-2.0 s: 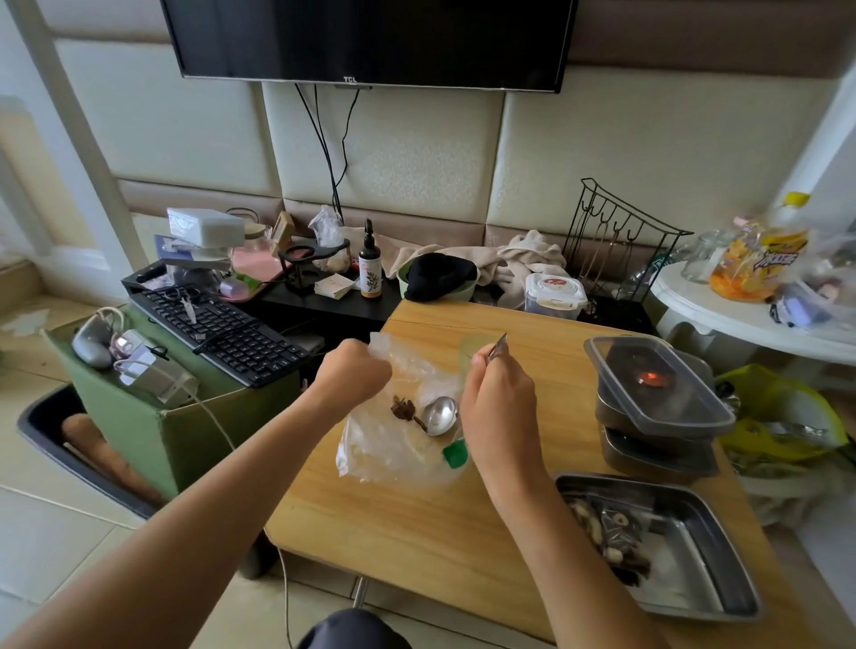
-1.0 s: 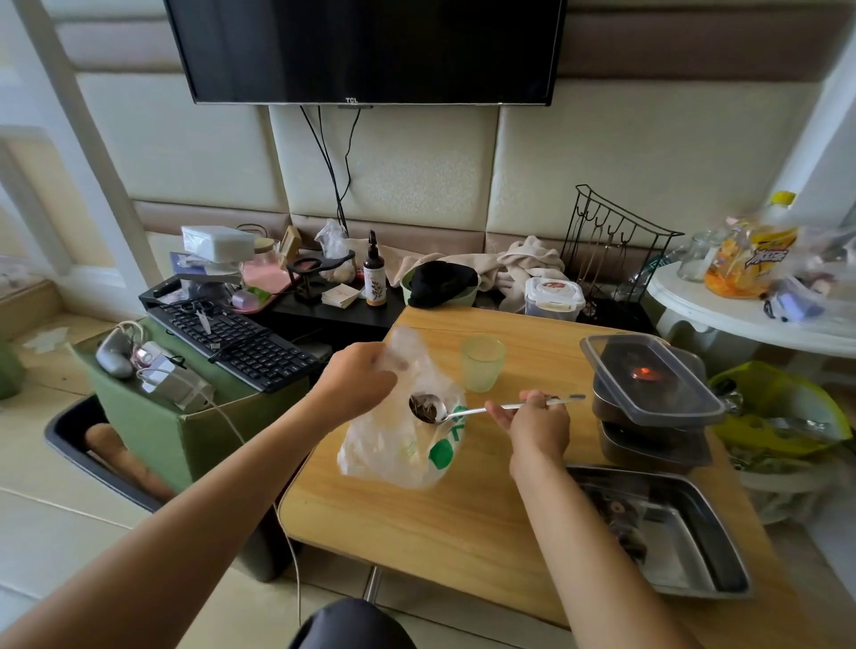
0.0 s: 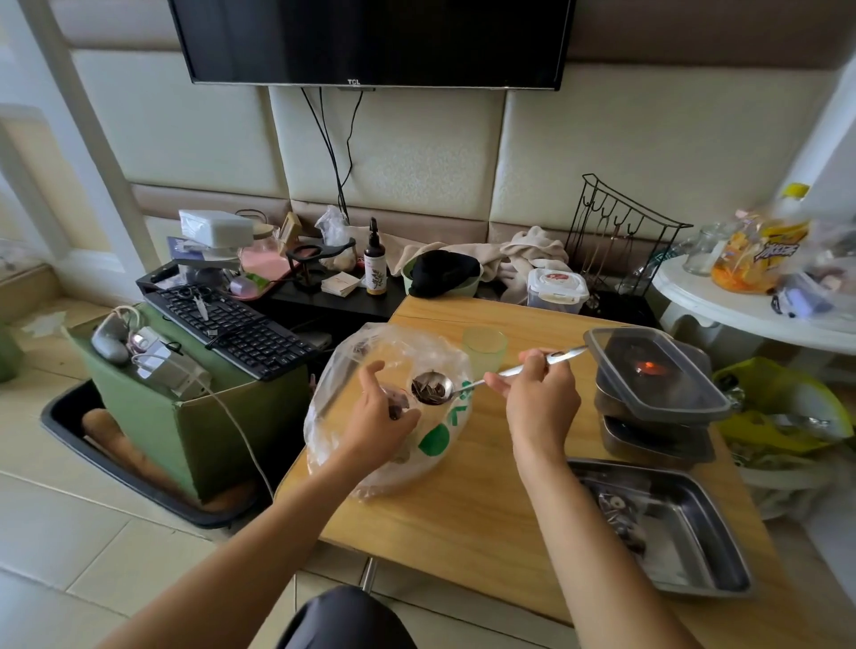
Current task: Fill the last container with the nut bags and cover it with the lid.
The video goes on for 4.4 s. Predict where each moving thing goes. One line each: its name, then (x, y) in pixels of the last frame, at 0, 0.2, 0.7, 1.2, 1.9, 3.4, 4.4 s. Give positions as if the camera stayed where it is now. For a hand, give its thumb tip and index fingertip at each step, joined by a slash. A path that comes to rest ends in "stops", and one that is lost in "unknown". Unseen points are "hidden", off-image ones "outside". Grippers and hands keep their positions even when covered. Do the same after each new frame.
metal ladle spoon: (484, 380) (483, 371) (460, 365) (438, 358) (435, 360) (453, 400) (469, 368)
small zip bag of nuts: (397, 404) (402, 402) (406, 401) (412, 393) (411, 395) (398, 435) (398, 405)
spoonful of loose nuts: (429, 389) (424, 381) (422, 383) (413, 374) hidden hidden hidden
left hand: (414, 413)/(385, 365) (420, 413)/(388, 358) (423, 407)/(393, 357) (424, 396)/(389, 347) (431, 397)/(400, 353) (384, 436)/(399, 377) (416, 419)/(388, 361)
right hand: (542, 358)/(521, 358) (541, 348)/(518, 349) (492, 336)/(477, 343) (461, 352)/(449, 348) (460, 354)/(447, 352) (475, 349)/(466, 365) (522, 338)/(503, 343)

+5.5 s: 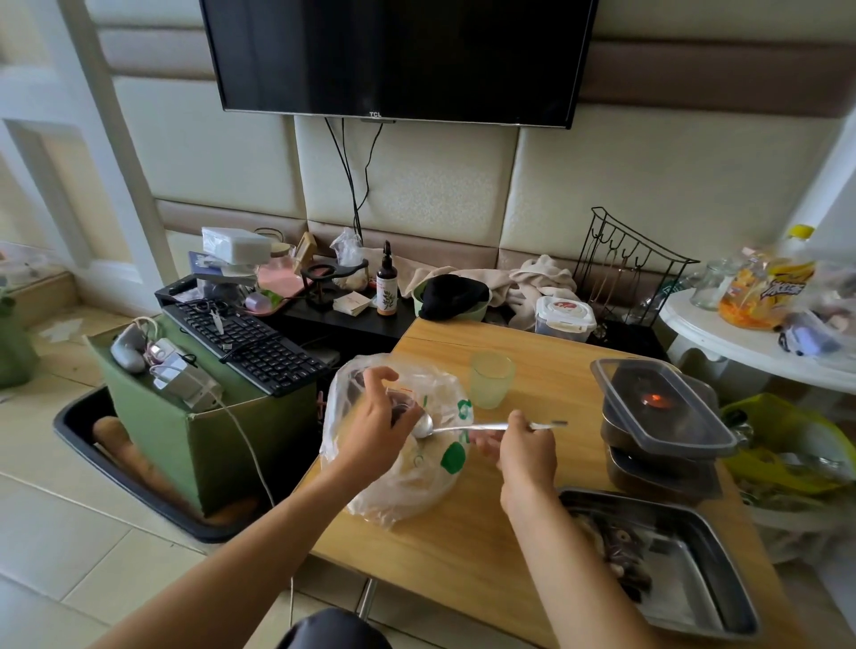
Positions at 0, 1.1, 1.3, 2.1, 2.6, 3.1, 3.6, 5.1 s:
metal ladle spoon: (475, 427) (410, 407) stops
small zip bag of nuts: (399, 408) (422, 436) (437, 452) (436, 434) (457, 437) (466, 457) (460, 446) (471, 439)
left hand: (416, 405)/(396, 381) (439, 448)/(427, 426) (437, 432)/(428, 431) (427, 403)/(426, 387) (445, 403)/(438, 396) (463, 423)/(442, 410) (458, 412)/(432, 402) (469, 401)/(480, 403)
right hand: (518, 414)/(500, 426) (443, 427)/(442, 431) (453, 416)/(457, 423) (458, 410)/(465, 390) (474, 406)/(470, 411) (477, 417)/(469, 430) (480, 408)/(471, 416) (482, 398)/(477, 405)

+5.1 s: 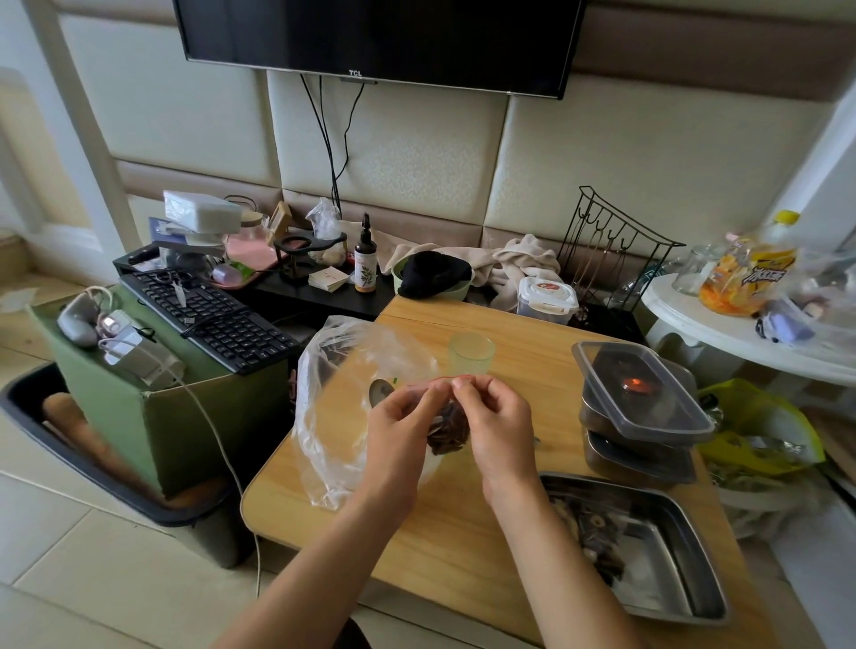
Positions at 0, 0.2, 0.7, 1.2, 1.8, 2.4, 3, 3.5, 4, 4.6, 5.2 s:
small zip bag of nuts: (447, 423) (448, 423) (441, 422) (436, 422) (435, 419) (430, 418) (423, 426) (429, 428) (456, 445) (645, 570) (695, 563)
left hand: (446, 383)/(457, 385) (444, 383)/(454, 386) (430, 383)/(439, 390) (425, 383)/(431, 391) (423, 383)/(430, 391) (418, 374)/(431, 389) (422, 389)/(426, 395) (432, 387)/(440, 399) (457, 407)/(464, 413) (632, 522)/(600, 463) (647, 544)/(655, 496)
right hand: (460, 380)/(454, 387) (460, 380)/(457, 386) (451, 383)/(449, 386) (445, 384)/(442, 389) (438, 384)/(435, 392) (438, 382)/(438, 392) (438, 388)/(432, 399) (446, 387)/(441, 396) (477, 407)/(475, 415) (644, 495)/(640, 502) (663, 553)/(653, 519)

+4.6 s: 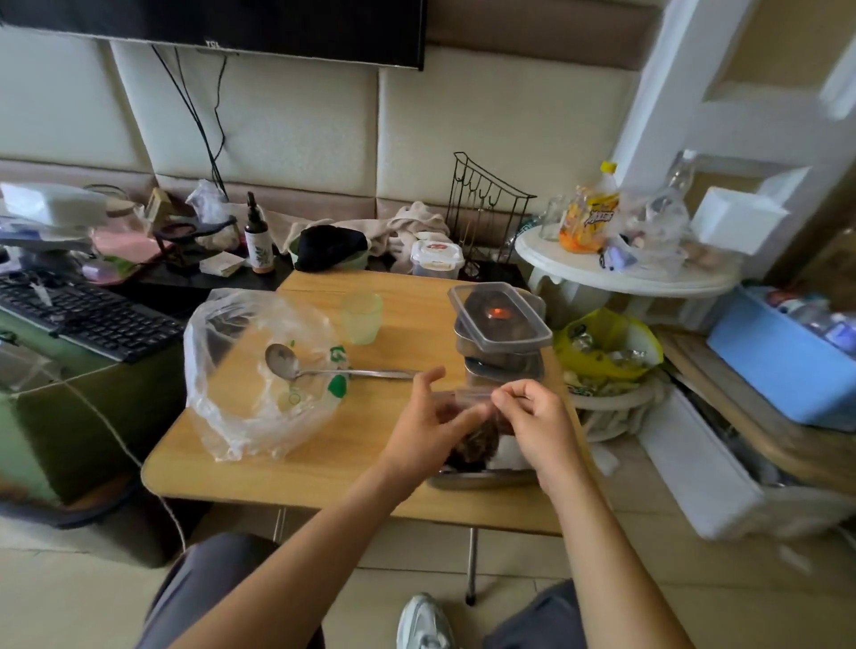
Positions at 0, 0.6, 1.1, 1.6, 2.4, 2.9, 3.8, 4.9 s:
small zip bag of nuts: (475, 428) (511, 417) (513, 430) (521, 438) (518, 443) hidden hidden hidden
translucent gray lid with orange dot: (499, 316) (499, 316) (499, 316) (502, 316) (523, 364) (486, 404) (484, 427) (482, 438)
left hand: (481, 407)/(460, 371) (501, 426)/(505, 390) (500, 431)/(495, 412) (501, 436)/(495, 413) (484, 373)/(469, 309) (442, 382)/(428, 400) (421, 381)/(431, 397) (432, 381)/(437, 397)
right hand: (497, 391)/(495, 397) (510, 429)/(505, 407) (514, 434)/(519, 425) (556, 335)/(551, 361) (574, 367)/(577, 353) (551, 401)/(562, 444) (540, 386)/(538, 404) (543, 398)/(552, 417)

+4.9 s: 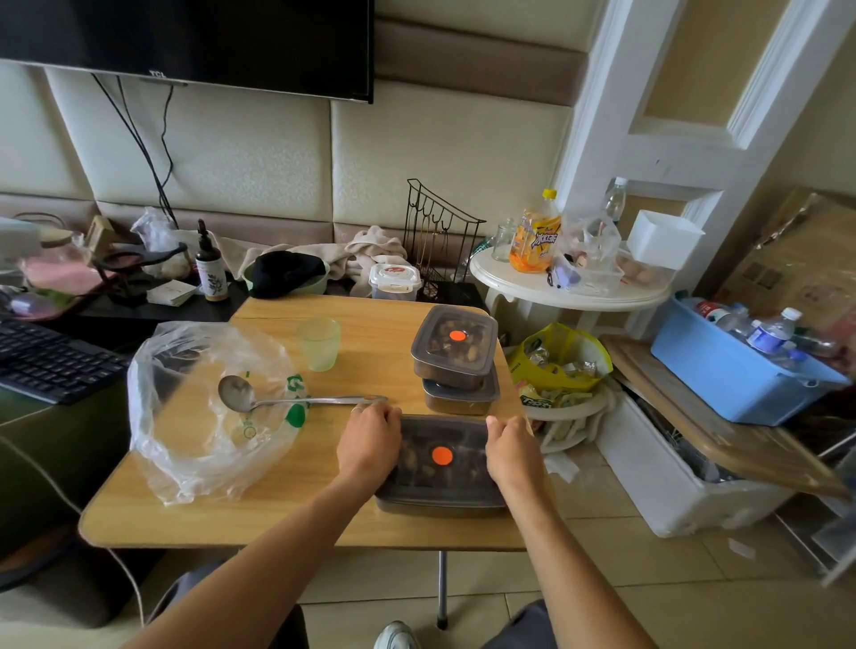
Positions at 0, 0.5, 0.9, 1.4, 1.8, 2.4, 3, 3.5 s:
stainless steel container: (441, 475) (441, 478) (442, 478) (446, 469) (427, 437) (451, 346) (458, 344) (466, 341)
translucent gray lid with orange dot: (441, 458) (441, 460) (442, 462) (445, 457) (425, 422) (454, 319) (459, 319) (466, 319)
left hand: (390, 405)/(395, 420) (428, 419)/(390, 419) (426, 416)/(386, 416) (414, 407)/(409, 414) (389, 391)/(382, 393) (409, 325)/(411, 333) (434, 322)/(433, 324) (434, 309)/(430, 311)
right hand: (496, 415)/(506, 432) (458, 419)/(507, 429) (460, 416)/(502, 427) (496, 413)/(494, 442) (463, 406)/(481, 404) (476, 310)/(492, 297) (501, 329)/(488, 328) (520, 330)/(506, 346)

